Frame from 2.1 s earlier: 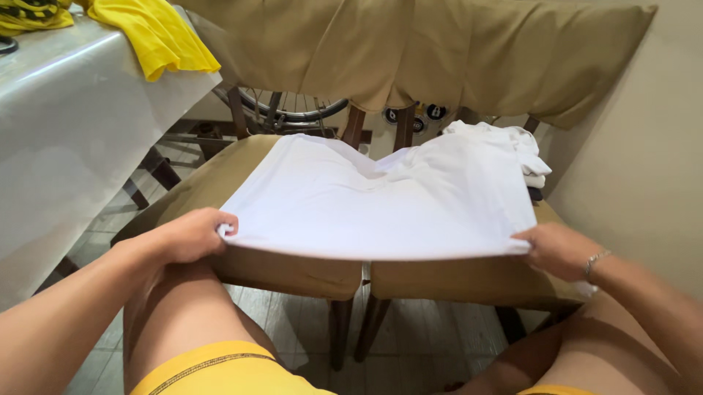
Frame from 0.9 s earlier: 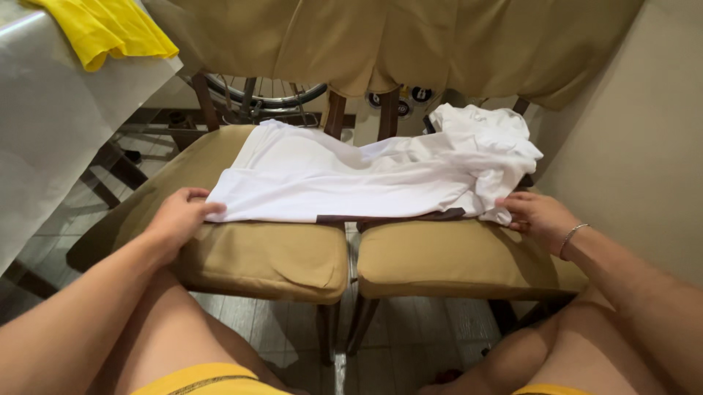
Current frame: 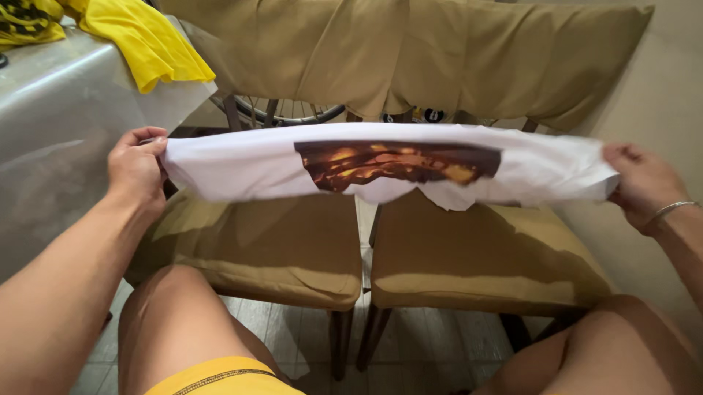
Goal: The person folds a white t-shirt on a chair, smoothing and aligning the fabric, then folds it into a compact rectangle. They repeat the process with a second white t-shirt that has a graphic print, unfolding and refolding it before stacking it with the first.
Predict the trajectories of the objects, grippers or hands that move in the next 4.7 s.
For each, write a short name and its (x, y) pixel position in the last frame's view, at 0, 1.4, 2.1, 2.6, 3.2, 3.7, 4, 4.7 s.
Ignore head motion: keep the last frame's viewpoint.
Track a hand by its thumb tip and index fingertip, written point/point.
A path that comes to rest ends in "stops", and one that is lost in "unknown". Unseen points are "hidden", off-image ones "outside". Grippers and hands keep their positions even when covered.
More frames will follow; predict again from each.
white t-shirt with graphic print: (387, 167) (380, 203) (383, 195) (364, 152) (370, 169) (367, 214) (368, 219) (363, 213)
left hand: (162, 136)/(163, 129) (175, 157)/(183, 156) (178, 172)/(177, 161) (180, 83)/(176, 90) (181, 168)/(184, 161) (187, 241)/(188, 238) (214, 233)/(218, 218) (454, 257)/(455, 233)
right hand: (614, 146)/(601, 154) (589, 166)/(575, 171) (601, 167)/(586, 162) (547, 91)/(536, 100) (564, 172)/(552, 178) (567, 258)/(564, 262) (555, 274)/(559, 274) (542, 255)/(547, 264)

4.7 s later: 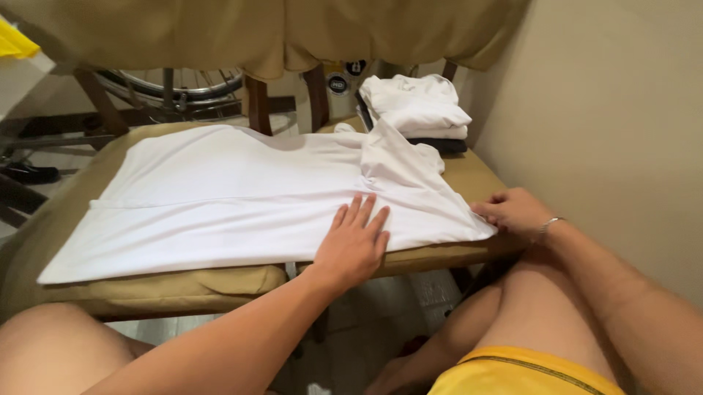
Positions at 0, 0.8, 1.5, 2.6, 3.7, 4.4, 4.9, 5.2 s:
left hand: (385, 234)/(383, 206) (354, 200)/(342, 178) (358, 219)/(349, 192) (122, 192)/(111, 188) (94, 201)/(101, 197) (155, 226)/(131, 206) (135, 211)/(107, 197) (157, 213)/(147, 190)
right hand: (477, 210)/(483, 218) (442, 176)/(450, 176) (413, 205)/(426, 177) (347, 218)/(356, 198) (345, 183)/(349, 181) (206, 225)/(215, 195) (243, 179)/(248, 183) (191, 217)/(184, 196)

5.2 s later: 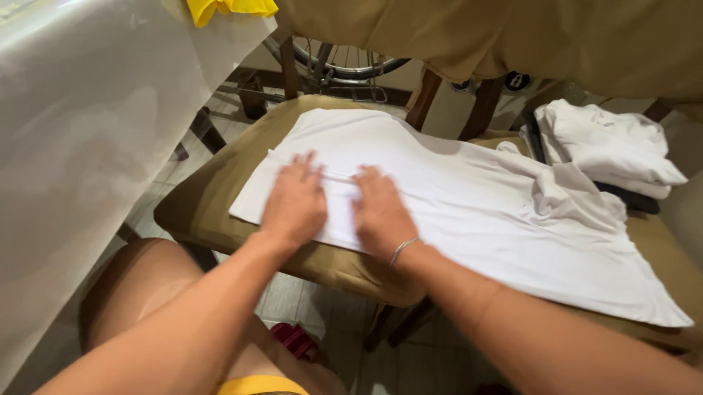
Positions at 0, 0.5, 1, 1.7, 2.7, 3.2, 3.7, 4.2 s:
left hand: (321, 186)/(316, 161) (286, 176)/(266, 154) (377, 218)/(366, 187) (419, 227)/(407, 194) (524, 282)/(523, 242) (556, 297)/(552, 255) (542, 274)/(537, 237) (550, 268)/(541, 230)
right hand: (354, 202)/(353, 180) (391, 196)/(401, 173) (427, 240)/(440, 210) (540, 211)/(536, 209) (675, 297)/(667, 294) (693, 338)/(702, 337) (550, 270)/(556, 240) (576, 260)/(588, 230)

